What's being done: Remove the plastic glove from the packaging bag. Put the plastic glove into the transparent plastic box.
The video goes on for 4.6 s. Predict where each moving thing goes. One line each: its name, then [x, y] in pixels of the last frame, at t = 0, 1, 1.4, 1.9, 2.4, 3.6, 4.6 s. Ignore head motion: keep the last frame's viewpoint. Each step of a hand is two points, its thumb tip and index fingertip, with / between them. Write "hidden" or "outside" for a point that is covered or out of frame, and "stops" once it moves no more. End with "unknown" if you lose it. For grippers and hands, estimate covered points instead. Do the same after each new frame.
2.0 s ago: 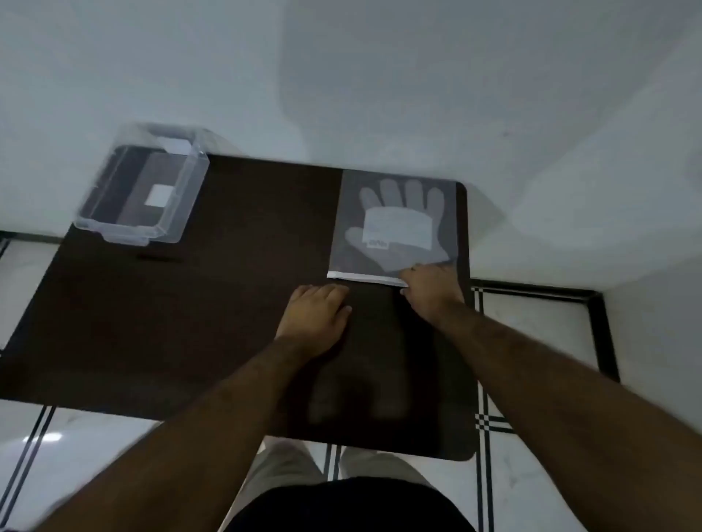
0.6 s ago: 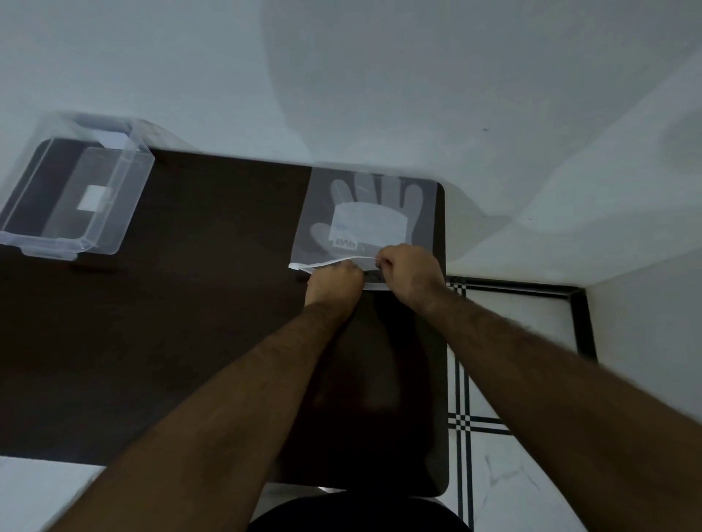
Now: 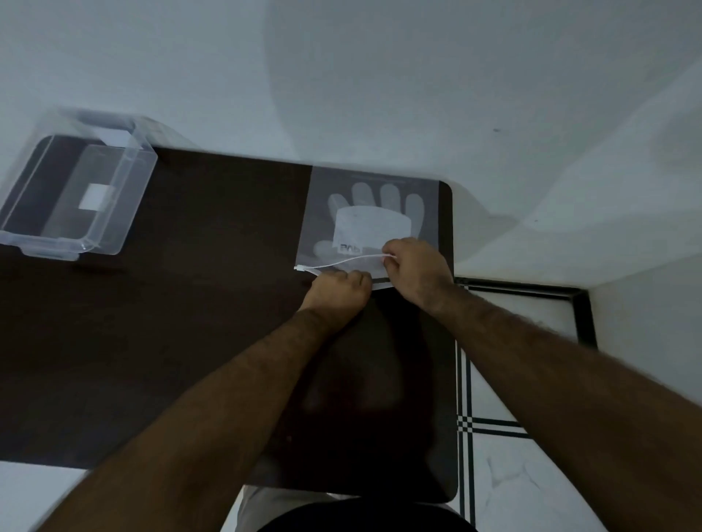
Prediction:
clear plastic packaging bag: [370, 225] [372, 247] [370, 256] [355, 267] stops
translucent plastic glove: [370, 233] [354, 347] [322, 409] [269, 433] [264, 425] [253, 443] [268, 438]
translucent plastic glove: [370, 233] [355, 345] [324, 404] [275, 426] [270, 419] [262, 432] [248, 438]
left hand: [348, 291]/[350, 287] [322, 407]/[319, 406] [270, 457]/[267, 460] [213, 484]/[211, 477] [178, 512]/[192, 471] [217, 468]/[227, 473] [213, 461]/[202, 462]
right hand: [385, 256]/[386, 257] [370, 290]/[386, 245] [335, 319]/[347, 283] [269, 445]/[288, 396] [269, 442]/[275, 388] [225, 472]/[233, 472] [270, 450]/[270, 457]

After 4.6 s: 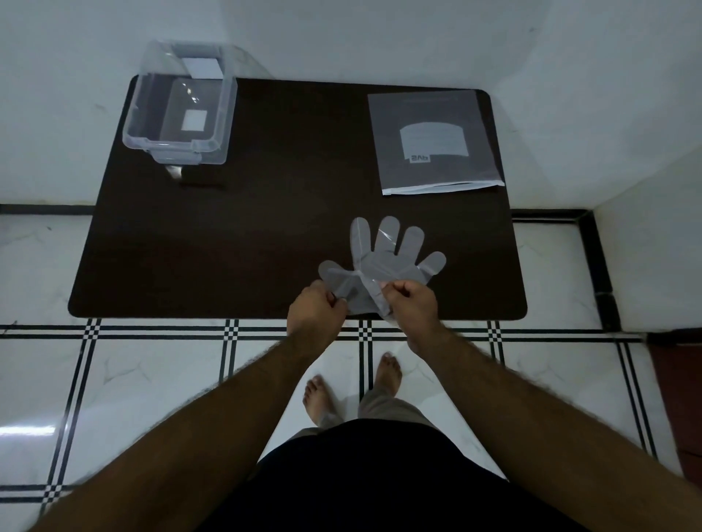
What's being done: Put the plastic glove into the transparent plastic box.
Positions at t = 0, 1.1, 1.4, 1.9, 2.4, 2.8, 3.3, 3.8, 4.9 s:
translucent plastic glove: [389, 269] [408, 255] [422, 251] [462, 241] [522, 201] [545, 99] [429, 26] [252, 24] outside
translucent plastic glove: [365, 282] [371, 271] [372, 273] [386, 277] [378, 277] stops
left hand: [341, 301]/[332, 303] [377, 310]/[387, 289] [385, 298]/[405, 271] [381, 301]/[408, 267] [433, 189]/[432, 155] [496, 38]/outside outside outside outside
right hand: [385, 287]/[385, 293] [431, 260]/[425, 265] [452, 251]/[447, 256] [504, 223]/[495, 229] [521, 128]/[511, 143] outside outside outside outside

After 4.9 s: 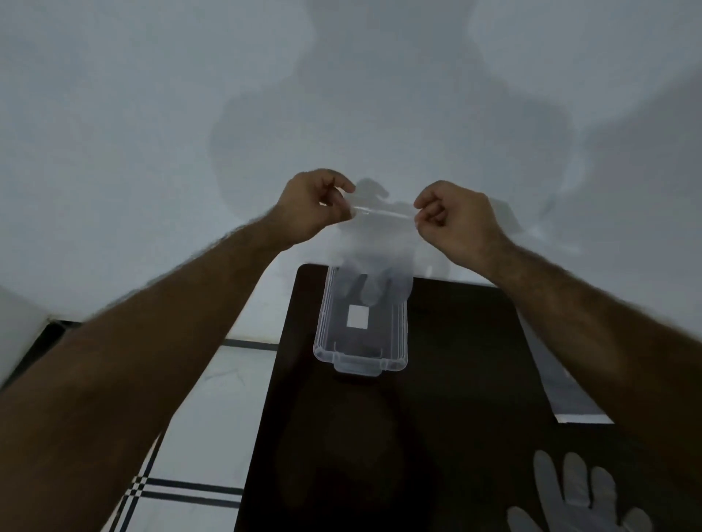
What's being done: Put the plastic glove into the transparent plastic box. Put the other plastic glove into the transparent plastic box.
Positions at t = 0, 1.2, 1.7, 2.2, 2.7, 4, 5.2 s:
translucent plastic glove: [378, 250] [364, 310] [359, 323] [360, 319] [358, 318] [361, 316] [364, 325]
translucent plastic glove: [578, 510] [578, 510] [578, 510] [578, 510] [578, 510] [578, 510] [568, 529]
left hand: [347, 218]/[346, 202] [334, 335]/[333, 335] [349, 315]/[349, 307] [343, 308]/[342, 298] [341, 320]/[335, 315] [337, 342]/[340, 339] outside
right hand: [425, 222]/[422, 211] [370, 335]/[374, 333] [374, 324]/[368, 307] [378, 305]/[375, 291] [372, 323]/[373, 307] [383, 353]/[380, 347] outside

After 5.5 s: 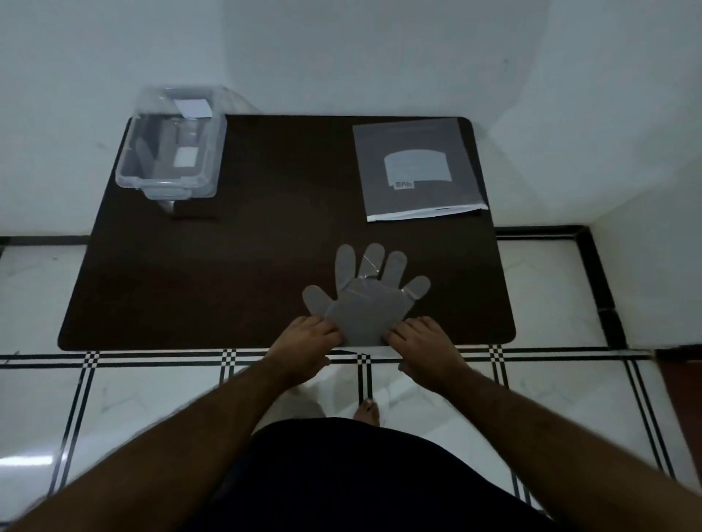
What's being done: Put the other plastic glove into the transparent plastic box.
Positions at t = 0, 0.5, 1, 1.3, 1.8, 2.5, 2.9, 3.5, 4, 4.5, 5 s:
translucent plastic glove: [367, 299] [367, 298] [270, 220] [171, 155] [106, 80] [118, 69] [150, 114] [161, 132] [162, 138] [154, 135] [163, 141]
left hand: [333, 357]/[348, 332] [331, 332]/[335, 332] [211, 201]/[216, 195] [106, 118]/[112, 116] [69, 59]/[75, 53] [111, 111]/[119, 105] [142, 150]/[149, 146] [153, 169]/[156, 172] [155, 183]/[158, 191] [142, 150]/[159, 168] [153, 146]/[159, 159]
right hand: [399, 367]/[386, 338] [385, 333]/[387, 335] [277, 188]/[271, 193] [187, 93]/[183, 98] [133, 38]/[126, 38] [171, 104]/[173, 104] [190, 147]/[197, 151] [198, 173]/[197, 172] [186, 179]/[199, 180] [179, 157]/[177, 152] [193, 144]/[192, 130]

